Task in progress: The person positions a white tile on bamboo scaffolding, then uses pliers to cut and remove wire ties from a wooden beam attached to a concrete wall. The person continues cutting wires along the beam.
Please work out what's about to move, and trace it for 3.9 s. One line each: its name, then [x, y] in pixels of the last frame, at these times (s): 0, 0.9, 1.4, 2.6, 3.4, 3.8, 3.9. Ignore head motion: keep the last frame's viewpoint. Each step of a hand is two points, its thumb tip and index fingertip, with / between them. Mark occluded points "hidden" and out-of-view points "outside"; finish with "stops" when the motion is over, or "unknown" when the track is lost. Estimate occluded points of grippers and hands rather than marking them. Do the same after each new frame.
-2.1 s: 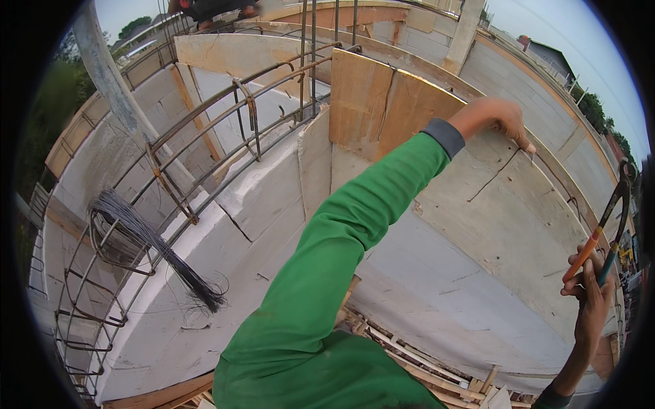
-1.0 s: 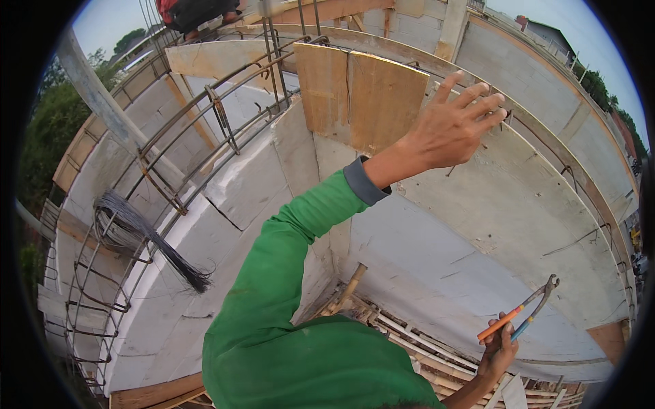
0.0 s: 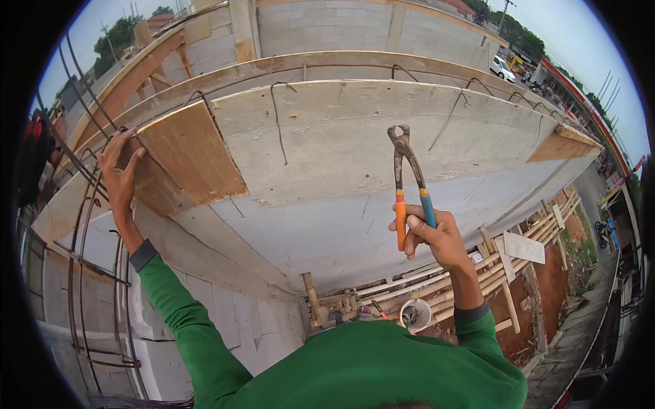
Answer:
pliers with orange and blue handles: [411, 186] [411, 312] hidden hidden [517, 248] [527, 225] [530, 217]
left hand: [134, 154]/[126, 136] [482, 100]/[492, 91] [494, 108]/[491, 90] [534, 114]/[533, 98] [525, 118]/[525, 107] stops
right hand: [407, 219]/[392, 213] [409, 324]/[411, 328] [409, 389]/[403, 388] [466, 366]/[461, 369] [515, 254]/[513, 263] [529, 235]/[525, 241] [531, 225]/[528, 227]

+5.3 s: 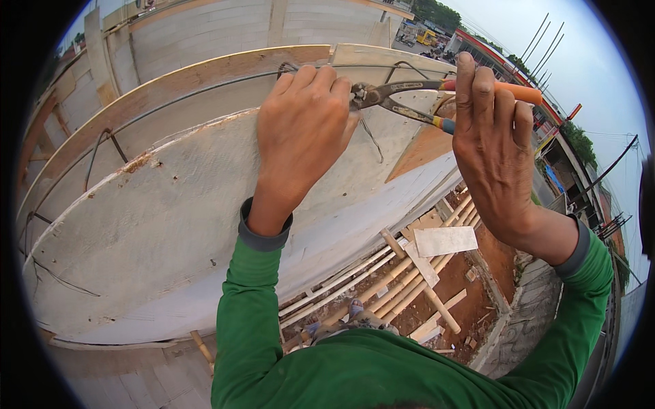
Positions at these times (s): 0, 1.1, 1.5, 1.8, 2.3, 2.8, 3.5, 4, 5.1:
pliers with orange and blue handles: [435, 104] [446, 107] [449, 101] [435, 115] [412, 82] [431, 122] [455, 265] [505, 224] [517, 99]
left hand: [354, 113]/[339, 100] [363, 112]/[341, 102] [360, 111]/[342, 100] [357, 110]/[338, 98] [358, 110]/[338, 94] [350, 109]/[336, 91] [351, 106]/[326, 88] [476, 109]/[470, 87] [482, 92]/[479, 92]
right hand: [484, 116]/[473, 64] [485, 124]/[493, 96] [495, 120]/[506, 115] [468, 153]/[497, 143] [457, 100]/[502, 109] [463, 155]/[477, 182] [454, 283]/[438, 284] [504, 229]/[496, 227] [532, 106]/[525, 91]

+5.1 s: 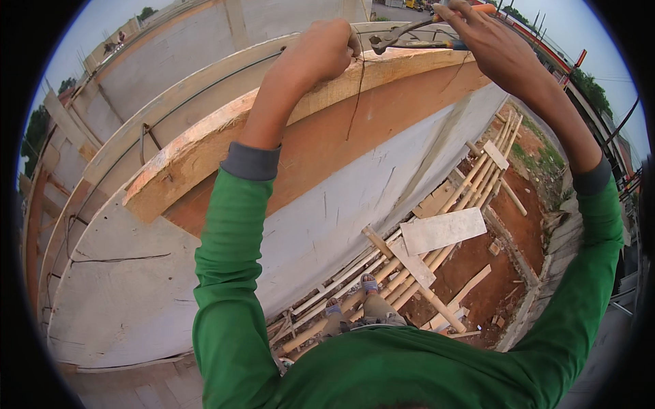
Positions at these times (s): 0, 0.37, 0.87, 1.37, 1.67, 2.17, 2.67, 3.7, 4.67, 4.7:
pliers with orange and blue handles: [432, 33] [409, 31] [406, 35] [442, 32] [415, 36] [408, 44] [408, 40] [421, 57] [435, 41] [431, 37]
left hand: [348, 50]/[351, 50] [341, 45]/[338, 46] [343, 41]/[337, 41] [341, 44]/[337, 44] [340, 46]/[338, 44] [340, 49]/[339, 41] [341, 45]/[339, 37] [354, 63]/[346, 37] [359, 61]/[349, 36] [357, 58]/[347, 34]
right hand: [474, 35]/[443, 9] [445, 35]/[425, 22] [431, 41]/[439, 36] [458, 41]/[468, 34] [434, 44]/[444, 45] [427, 50]/[443, 49] [423, 50]/[440, 50] [439, 77]/[467, 74] [477, 43]/[468, 27] [478, 41]/[465, 21]

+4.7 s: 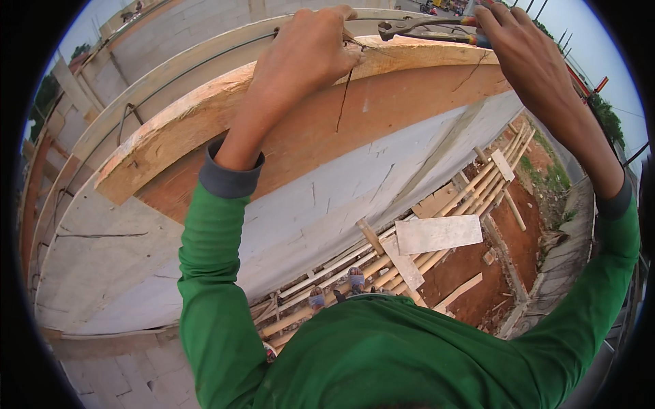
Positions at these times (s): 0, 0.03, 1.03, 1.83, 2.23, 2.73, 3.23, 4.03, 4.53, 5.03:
pliers with orange and blue handles: [446, 30] [443, 24] [411, 12] [424, 12] [436, 64] [441, 57] [444, 54] [457, 71] [456, 57] [451, 59]
left hand: [353, 42]/[347, 15] [351, 39]/[344, 13] [351, 43]/outside [343, 44]/outside [333, 48]/[325, 42] [334, 45]/[328, 44] [339, 40]/[337, 43] [347, 41]/[353, 39] [343, 36]/[344, 40] [347, 43]/[354, 35]
right hand: [495, 38]/[487, 18] [497, 36]/[484, 12] [476, 8]/outside outside [461, 101]/[474, 94] [469, 83]/[492, 82] [496, 71]/[484, 40] [504, 91]/[489, 70] [513, 87]/[482, 37] [523, 89]/[476, 22]

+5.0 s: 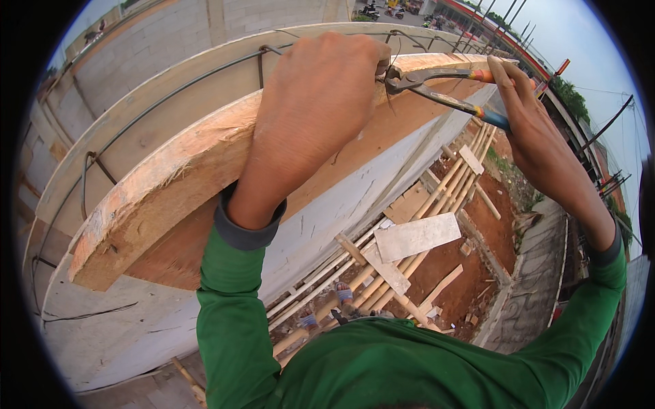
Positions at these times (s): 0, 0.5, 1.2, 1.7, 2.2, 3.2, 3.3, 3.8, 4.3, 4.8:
pliers with orange and blue handles: [461, 92] [460, 87] [464, 54] [438, 29] hidden [437, 199] [434, 189] [447, 114] [454, 100] [463, 93]
left hand: [360, 76]/[366, 65] [353, 66]/[344, 71] [351, 68]/[347, 72] [351, 69]/[346, 72] [359, 70]/[361, 68] [366, 80]/[369, 73] [361, 82]/[364, 75] [357, 86]/[367, 63] [357, 87]/[368, 42] [356, 90]/[370, 47]
right hand: [527, 122]/[494, 57] [536, 124]/[503, 52] [529, 61]/[496, 11] outside unknown

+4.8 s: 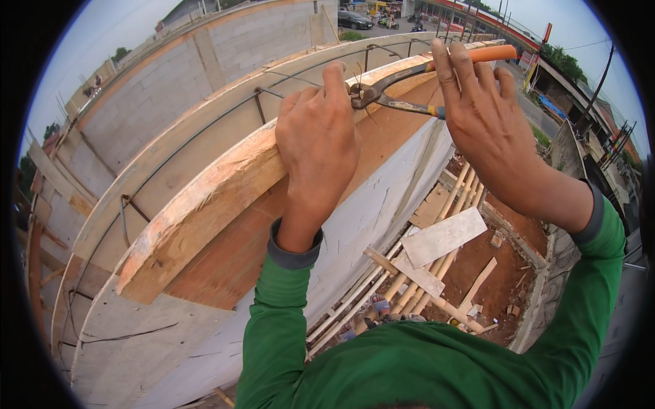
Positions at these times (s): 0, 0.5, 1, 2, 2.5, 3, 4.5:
pliers with orange and blue handles: [428, 89] [421, 94] [431, 128] [424, 94] [425, 108] [426, 140] [403, 295]
left hand: [339, 110]/[340, 72] [337, 113]/[336, 75] [340, 113]/[339, 102] [345, 117]/[338, 100] [337, 121]/[335, 70] [331, 118]/[330, 74] [296, 90]/[279, 69]
right hand: [466, 103]/[439, 43] [462, 79]/[460, 67] [447, 153]/[459, 141] [446, 104]/[455, 91] [456, 132]/[453, 98] [437, 160]/[447, 186] [402, 305]/[396, 312]

